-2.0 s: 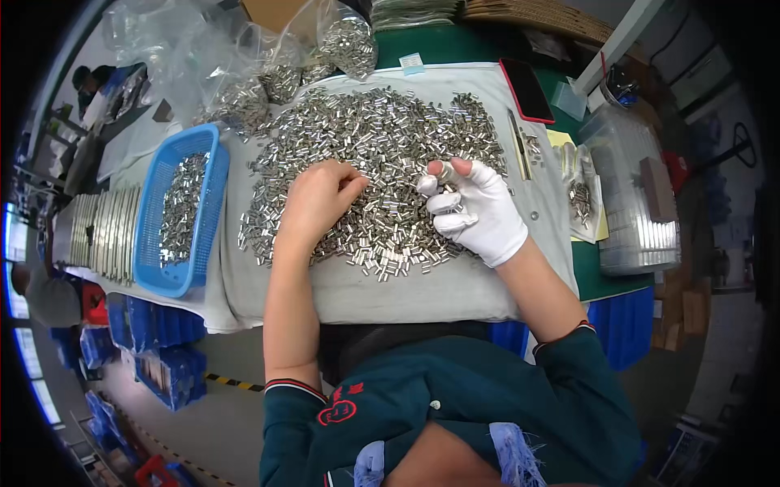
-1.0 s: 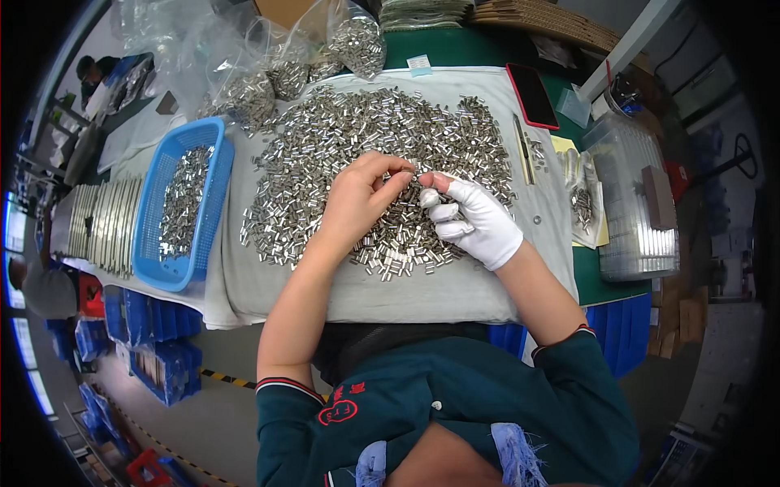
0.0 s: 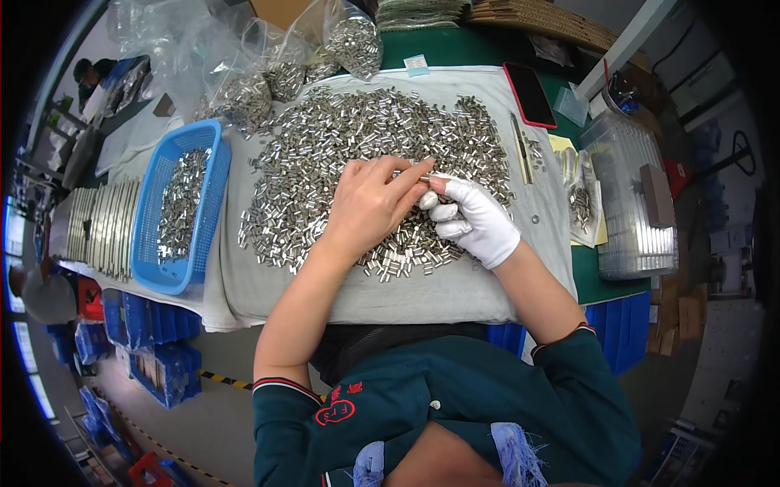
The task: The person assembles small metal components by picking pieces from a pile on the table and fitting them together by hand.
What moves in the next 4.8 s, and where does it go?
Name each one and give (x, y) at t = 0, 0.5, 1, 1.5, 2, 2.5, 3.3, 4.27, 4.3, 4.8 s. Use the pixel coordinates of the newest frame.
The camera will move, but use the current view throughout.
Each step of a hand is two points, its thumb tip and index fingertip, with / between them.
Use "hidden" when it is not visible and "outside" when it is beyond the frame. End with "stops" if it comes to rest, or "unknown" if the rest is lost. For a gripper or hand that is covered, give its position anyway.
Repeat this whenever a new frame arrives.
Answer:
left hand: (417, 186)/(428, 163) (417, 185)/(425, 173) (407, 204)/(405, 188) (419, 203)/(419, 190) (411, 174)/(419, 165) (417, 180)/(420, 169) (423, 195)/(413, 182) (302, 194)/(297, 182) (292, 208)/(286, 194) (278, 248)/(272, 239)
right hand: (437, 181)/(430, 185) (435, 180)/(428, 185) (443, 173)/(429, 179) (442, 174)/(435, 180) (440, 175)/(426, 178) (434, 179)/(424, 184) (430, 180)/(423, 198) (469, 139)/(453, 143) (467, 137)/(454, 143) (460, 140)/(446, 144)

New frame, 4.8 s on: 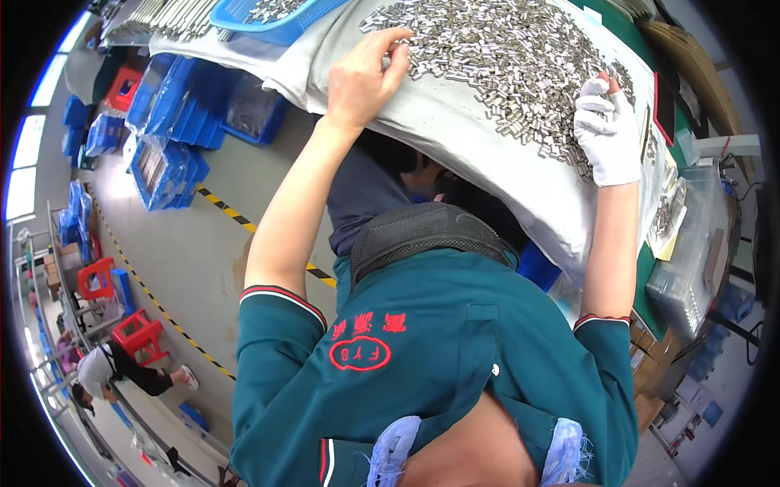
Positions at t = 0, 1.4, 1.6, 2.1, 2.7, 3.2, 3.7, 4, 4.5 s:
left hand: (405, 49)/(407, 37) (371, 202)/(360, 191) (365, 213)/(353, 202) (358, 240)/(350, 234) (268, 69)/(289, 68) (500, 74)/(494, 63) (558, 47)/(566, 40) (568, 58)/(576, 47) (570, 64)/(579, 64)
right hand: (612, 84)/(603, 76) outside outside outside (670, 94)/(646, 88) (550, 106)/(561, 93) (586, 78)/(581, 71) (582, 78)/(567, 76) (582, 91)/(581, 90)

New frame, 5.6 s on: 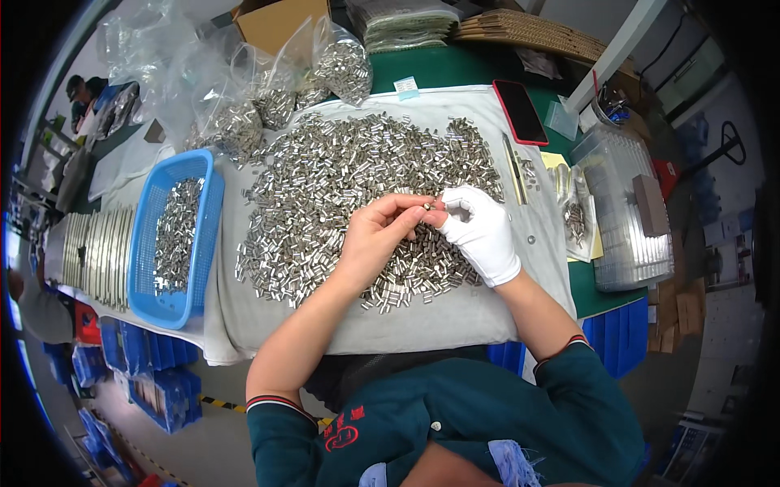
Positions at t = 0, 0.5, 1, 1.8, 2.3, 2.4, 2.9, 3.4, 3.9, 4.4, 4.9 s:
small silver metal sleeve: (428, 207) (427, 210) (427, 211) (454, 185) hidden hidden hidden hidden hidden hidden hidden
left hand: (419, 210)/(428, 201) (420, 212)/(428, 207) (420, 212)/(427, 208) (399, 223)/(384, 201) (403, 212)/(402, 204) (404, 209)/(402, 199) (403, 214)/(408, 197) (398, 209)/(401, 197) (414, 209)/(417, 197) (411, 203)/(416, 188) (404, 200)/(411, 190)
right hand: (426, 217)/(440, 203) (425, 223)/(438, 211) (424, 224)/(438, 214) (457, 177)/(447, 187) (458, 178)/(437, 180) (454, 182)/(431, 186) (420, 198)/(416, 213) (413, 202)/(412, 215) (426, 204)/(420, 207) (431, 202)/(425, 206) (434, 201)/(426, 206)

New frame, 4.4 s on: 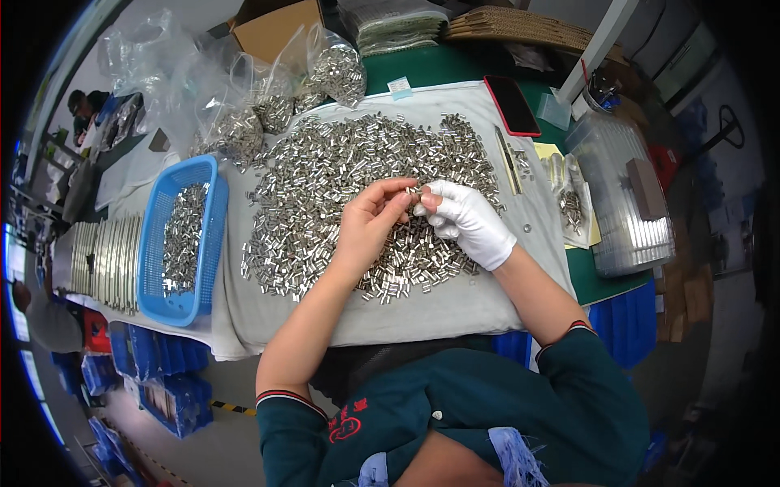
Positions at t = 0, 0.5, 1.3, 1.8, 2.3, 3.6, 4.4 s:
small silver metal sleeve: (414, 191) (413, 191) (419, 194) (419, 193) (418, 194) (446, 186) hidden
left hand: (407, 197)/(412, 182) (400, 193)/(408, 184) (411, 200)/(417, 192) (414, 201)/(416, 194) (413, 202)/(414, 194) (404, 208)/(402, 194) (409, 205)/(416, 195)
right hand: (426, 194)/(421, 199) (428, 193)/(422, 199) (427, 194)/(424, 199) (424, 199)/(424, 203) (423, 197)/(421, 204) (453, 175)/(436, 185) (427, 200)/(419, 207)

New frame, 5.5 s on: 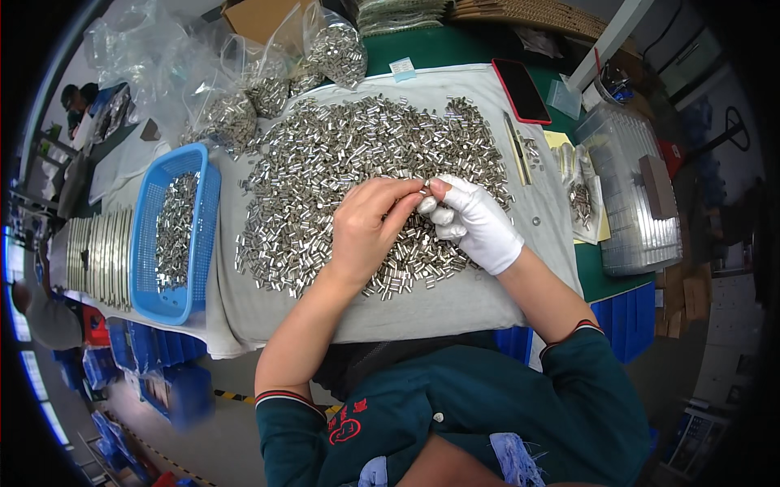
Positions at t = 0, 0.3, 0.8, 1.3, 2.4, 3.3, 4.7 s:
left hand: (415, 198)/(413, 185) (413, 194)/(416, 180) (413, 197)/(422, 181) (414, 200)/(421, 182) (420, 201)/(418, 190) (424, 212)/(420, 198) (401, 187)/(406, 175)
right hand: (436, 180)/(427, 192) (436, 181)/(425, 193) (429, 190)/(420, 206) (430, 191)/(421, 206) (433, 191)/(427, 207) (436, 183)/(428, 208) (426, 192)/(416, 195)

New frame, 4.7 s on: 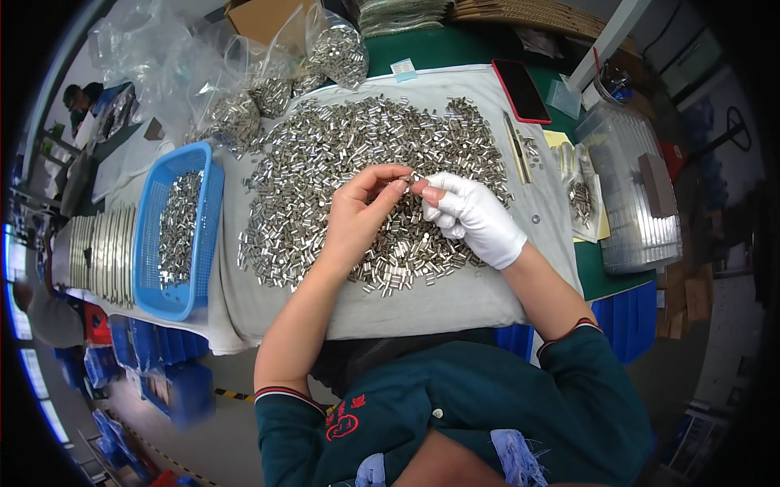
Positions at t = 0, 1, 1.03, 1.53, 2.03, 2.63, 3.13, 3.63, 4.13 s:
left hand: (402, 185)/(407, 173) (410, 223)/(422, 209) (439, 278)/(460, 265) unknown
right hand: (426, 190)/(416, 193) (468, 146)/(451, 143) (465, 149)/(452, 146) (458, 144)/(447, 141) (456, 139)/(445, 139) (459, 139)/(445, 139) (457, 143)/(444, 144) (454, 141)/(440, 142) (457, 134)/(445, 135)

